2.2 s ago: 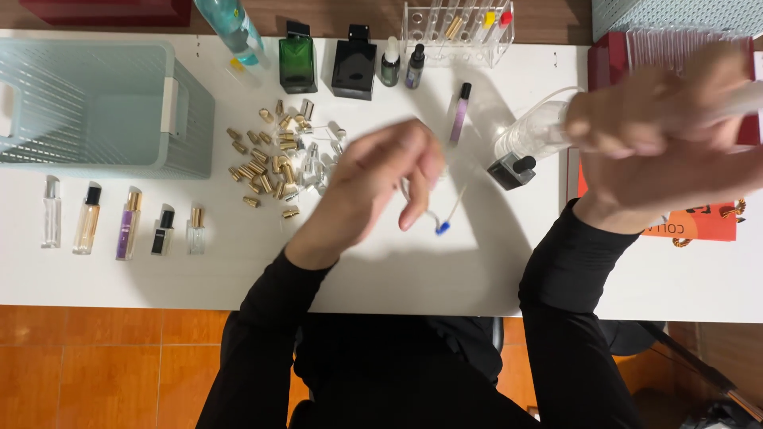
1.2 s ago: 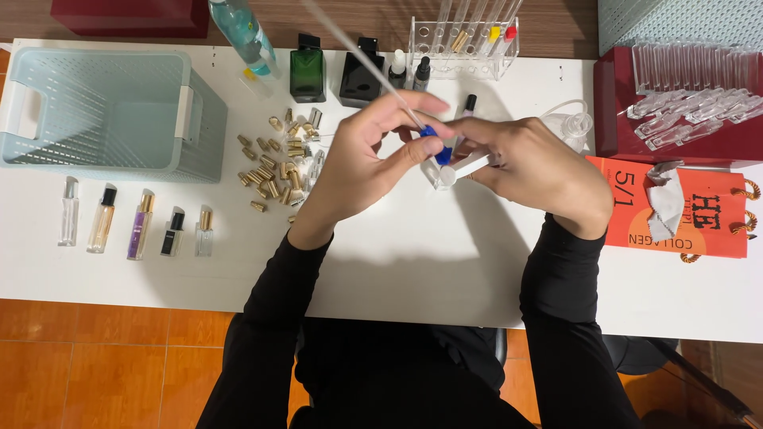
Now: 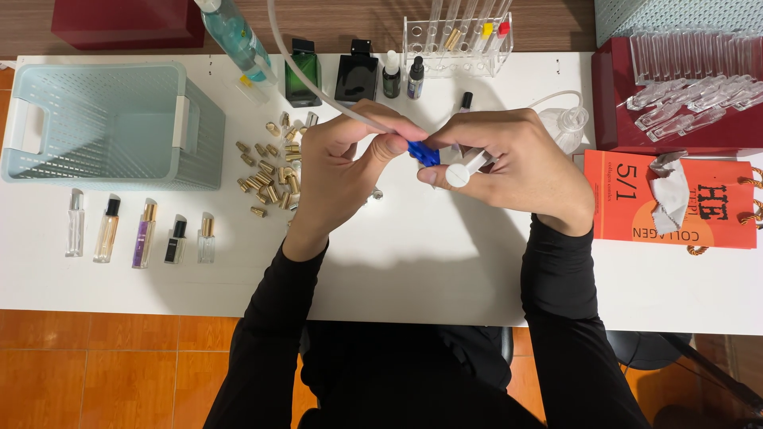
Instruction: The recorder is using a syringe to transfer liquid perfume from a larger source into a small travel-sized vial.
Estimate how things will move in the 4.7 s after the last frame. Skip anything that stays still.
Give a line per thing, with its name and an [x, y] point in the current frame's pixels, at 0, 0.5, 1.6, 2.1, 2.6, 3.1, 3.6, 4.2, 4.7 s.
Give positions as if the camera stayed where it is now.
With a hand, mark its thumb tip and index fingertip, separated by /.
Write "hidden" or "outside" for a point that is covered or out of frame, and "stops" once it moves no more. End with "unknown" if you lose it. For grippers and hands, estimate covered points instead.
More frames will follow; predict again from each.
clear plastic syringe: [465, 166] [466, 171] [713, 102] [639, 89] [625, 82] [641, 65] [672, 98] [695, 80] [676, 75]
thin tube with blue connector: [422, 153] [421, 175] [438, 222] [422, 216] stops
small clear glass vial: hidden hidden [445, 188] [438, 184] [435, 183] [478, 168] [494, 166] [492, 162] [491, 160]
left hand: [404, 138]/[411, 131] [425, 178]/[423, 165] [432, 204]/[417, 166] [440, 194]/[437, 170] [443, 191]/[434, 175] [475, 183]/[472, 153] [491, 193]/[487, 155] [491, 184]/[487, 148] [489, 182]/[486, 147]
right hand: [426, 178]/[426, 151] [422, 187]/[445, 169] outside outside/[693, 116] [706, 33]/[679, 83] outside/[706, 89] outside/[697, 131] outside/[725, 113] outside/[712, 92]

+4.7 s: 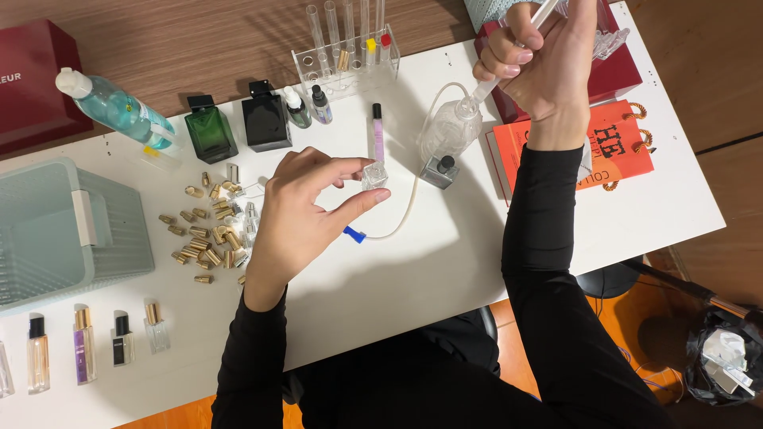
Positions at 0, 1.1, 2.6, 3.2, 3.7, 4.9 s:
clear plastic syringe: [516, 50] [465, 102] [419, 143] [357, 152] [322, 161] hidden
small clear glass vial: [373, 176] [388, 181] [385, 187] [357, 176] [200, 145] [187, 157]
left hand: [382, 195]/[367, 164] [397, 199]/[381, 172] [398, 204]/[382, 180] [374, 195]/[354, 170] [231, 162]/[195, 139] [219, 177]/[181, 145]
right hand: outside/[548, 58] [545, 14]/[510, 102] [452, 84]/[462, 100] [393, 137]/[389, 82] [345, 139]/[348, 104] [289, 171]/[298, 163]

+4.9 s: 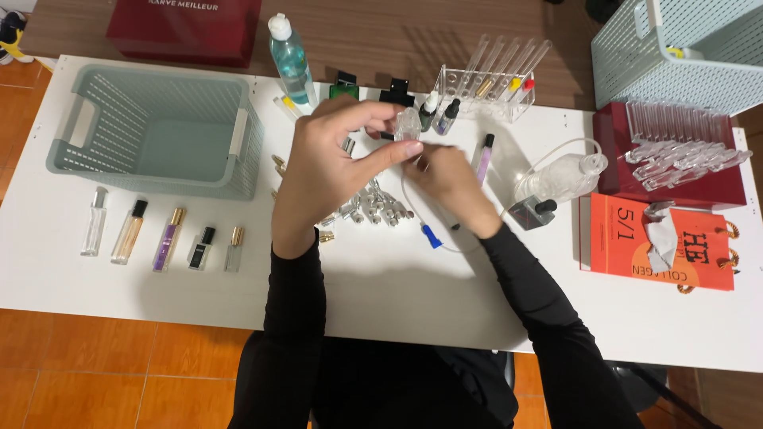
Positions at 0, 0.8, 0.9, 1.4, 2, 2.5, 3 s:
small clear glass vial: [407, 124] [472, 181] [473, 180] [471, 185] [465, 203] [464, 204] [471, 200]
silver spray pump top: hidden [509, 154] [496, 159] [489, 174] [484, 196] [482, 197] [492, 188]
left hand: [413, 149]/[396, 113] [475, 205]/[470, 172] [474, 205]/[469, 171] [478, 208]/[473, 176] [469, 224]/[466, 192] [469, 228]/[469, 193] [475, 222]/[469, 195]
right hand: [406, 169]/[414, 165] [527, 152]/[521, 133] [511, 158]/[506, 139] [481, 186]/[498, 151] [479, 212]/[498, 163] [477, 207]/[501, 172] [489, 201]/[520, 158]

